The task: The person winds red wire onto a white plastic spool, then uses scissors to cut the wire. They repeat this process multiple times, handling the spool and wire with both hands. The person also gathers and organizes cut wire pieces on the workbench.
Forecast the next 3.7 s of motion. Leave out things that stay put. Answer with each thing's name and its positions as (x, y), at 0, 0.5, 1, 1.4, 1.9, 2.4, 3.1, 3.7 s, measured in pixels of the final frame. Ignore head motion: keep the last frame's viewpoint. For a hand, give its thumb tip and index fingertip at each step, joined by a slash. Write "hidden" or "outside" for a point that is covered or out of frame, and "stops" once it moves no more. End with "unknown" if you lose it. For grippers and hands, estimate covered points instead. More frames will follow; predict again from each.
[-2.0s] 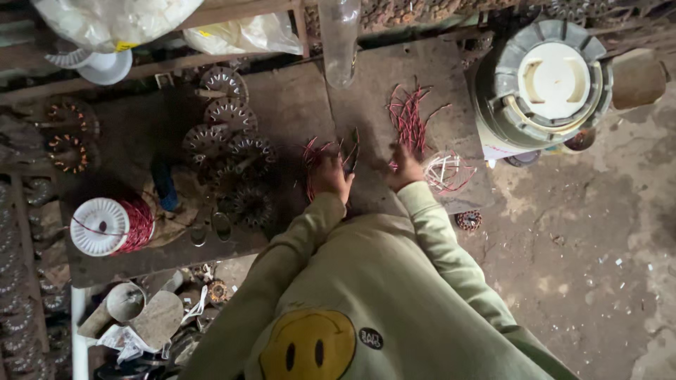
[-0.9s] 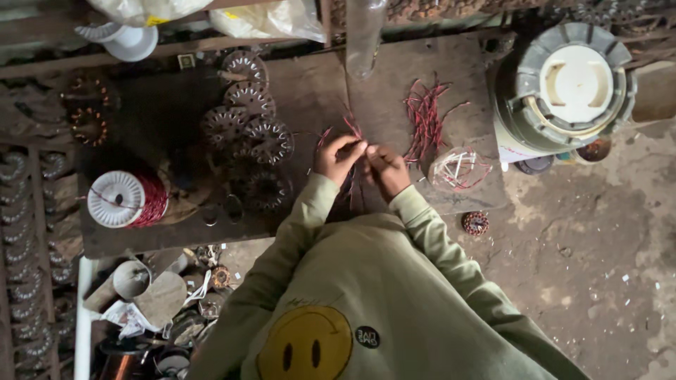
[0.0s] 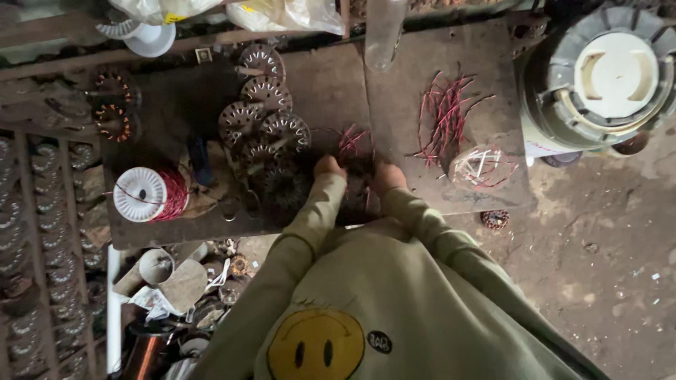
bundle of cut red wires: (352, 150) (354, 165) (354, 167) (362, 170) (372, 169) (375, 166) (371, 150) (416, 117)
left hand: (350, 152)/(336, 145) (354, 161)/(349, 158) (366, 167)/(366, 164) (353, 160)/(340, 161) (360, 169)/(343, 164) (353, 164)/(346, 158) (383, 149)/(378, 143) (350, 151)/(347, 136)
right hand: (353, 166)/(369, 144) (362, 161)/(362, 164) (348, 156)/(345, 157) (381, 171)/(377, 173) (385, 162)/(377, 165) (375, 147)/(368, 143) (368, 138)/(368, 135) (399, 121)/(424, 99)

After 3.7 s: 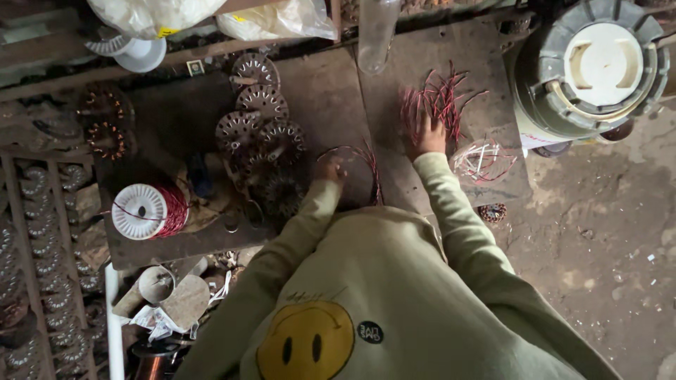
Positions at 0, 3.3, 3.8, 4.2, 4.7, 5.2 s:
few strands of red wire: (364, 169) (356, 158) (356, 148) (335, 157) (379, 131) (356, 169)
left hand: (350, 154)/(347, 139) (364, 161)/(363, 158) (363, 156)/(366, 154) (346, 151)/(348, 151) (387, 142)/(386, 134) (358, 167)/(363, 162)

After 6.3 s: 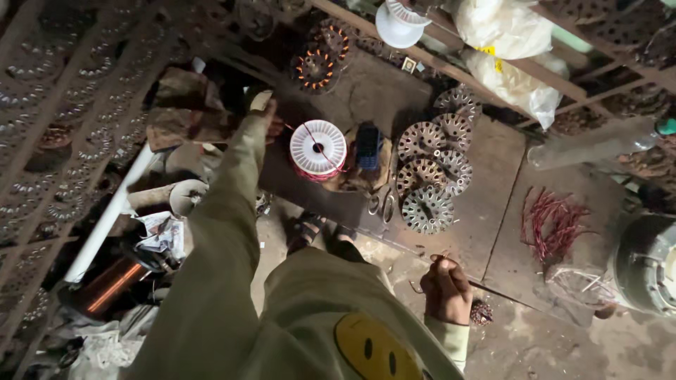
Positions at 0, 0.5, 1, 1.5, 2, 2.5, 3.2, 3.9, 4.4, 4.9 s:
metal scissors: (386, 194) (386, 194) (386, 194) (386, 194) (386, 194) hidden hidden (388, 190) (391, 202) (361, 185)
few strands of red wire: (281, 123) (341, 103) (352, 163) (413, 162) (406, 166) (322, 73) (321, 105) (327, 143) (316, 132) (342, 104)
left hand: (283, 117)/(276, 111) (344, 129)/(343, 123) (357, 180)/(355, 160) (406, 163)/(411, 150) (406, 167)/(407, 156) (288, 30)/(287, 21) (309, 79)/(307, 51) (318, 143)/(316, 141) (315, 131)/(312, 131) (325, 104)/(326, 106)
right hand: (441, 265)/(437, 259) (416, 205)/(410, 210) (385, 150)/(375, 154) (424, 168)/(419, 169) (413, 169)/(407, 174) (356, 113)/(344, 122) (334, 131)/(335, 134) (371, 191)/(386, 195) (369, 216)/(376, 218) (368, 207)/(358, 212)

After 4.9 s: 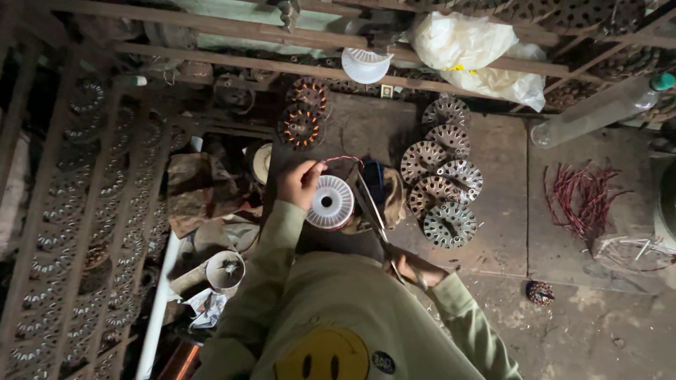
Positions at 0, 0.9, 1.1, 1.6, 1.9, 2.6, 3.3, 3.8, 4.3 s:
metal scissors: (377, 224) (351, 213) (354, 216) (353, 215) (369, 211) (412, 217) stops
few strands of red wire: (336, 159) (333, 179) (335, 182) (337, 181) (311, 173) (293, 175) (288, 180) (305, 162) (321, 158)
left hand: (321, 166)/(321, 166) (329, 184)/(331, 180) (331, 187)/(333, 182) (333, 186)/(335, 182) (308, 178)/(311, 172) (289, 177)/(294, 175) (285, 183)/(291, 179) (299, 154)/(305, 145) (315, 158)/(320, 150)
right hand: (391, 239)/(383, 248) (360, 251)/(359, 246) (360, 253)/(360, 249) (360, 250)/(358, 247) (376, 248)/(372, 243) (391, 239)/(412, 232) (361, 211)/(357, 206) (321, 172)/(321, 173) (321, 177)/(321, 172)

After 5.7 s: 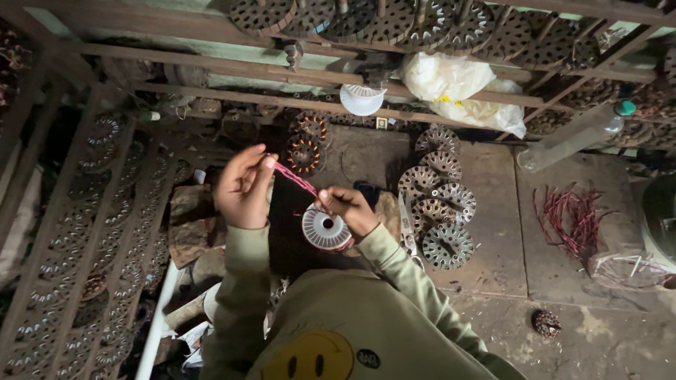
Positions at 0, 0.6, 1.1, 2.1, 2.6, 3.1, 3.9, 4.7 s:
metal scissors: (409, 239) (409, 239) (409, 239) (409, 238) (407, 242) (406, 244) (354, 252) (328, 235)
few strands of red wire: (297, 179) (266, 192) (283, 210) (283, 231) (294, 217) (297, 217) (308, 202) (306, 207)
left hand: (269, 163)/(258, 147) (222, 174)/(207, 164) (268, 198)/(256, 177) (301, 233)/(298, 228) (301, 222)/(298, 216) (301, 221)/(299, 215) (305, 206)/(302, 200) (305, 211)/(304, 205)
right hand: (324, 194)/(319, 206) (310, 208)/(306, 217) (314, 227)/(309, 224) (391, 262)/(416, 251) (391, 261)/(415, 253) (386, 270)/(404, 264) (372, 282)/(368, 280) (339, 273)/(336, 267)

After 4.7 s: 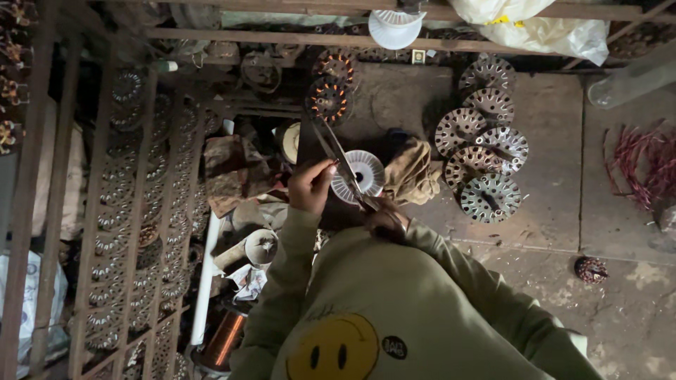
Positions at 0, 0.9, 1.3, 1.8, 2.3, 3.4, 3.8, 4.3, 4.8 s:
metal scissors: (357, 192) (450, 176) (441, 167) stops
blue keypad mobile phone: (393, 147) (393, 147) (393, 147) (389, 160) (375, 133) (374, 120) stops
few strands of red wire: (333, 163) (282, 171) (277, 180) (255, 192) (247, 181) (287, 145) (306, 128) (362, 135) (378, 149)
left hand: (331, 167)/(330, 160) (280, 175)/(277, 169) (277, 183)/(272, 176) (256, 200)/(254, 194) (248, 188)/(247, 183) (234, 212)/(230, 206) (297, 135)/(303, 128) (355, 135)/(363, 127) (374, 149)/(379, 140)
right hand: (370, 228)/(366, 223) (428, 190)/(459, 187) (425, 188)/(448, 177) (381, 146)/(401, 121) (365, 115)/(382, 96) (285, 138)/(285, 132) (324, 140)/(325, 144) (364, 154)/(365, 162) (377, 162)/(379, 162)

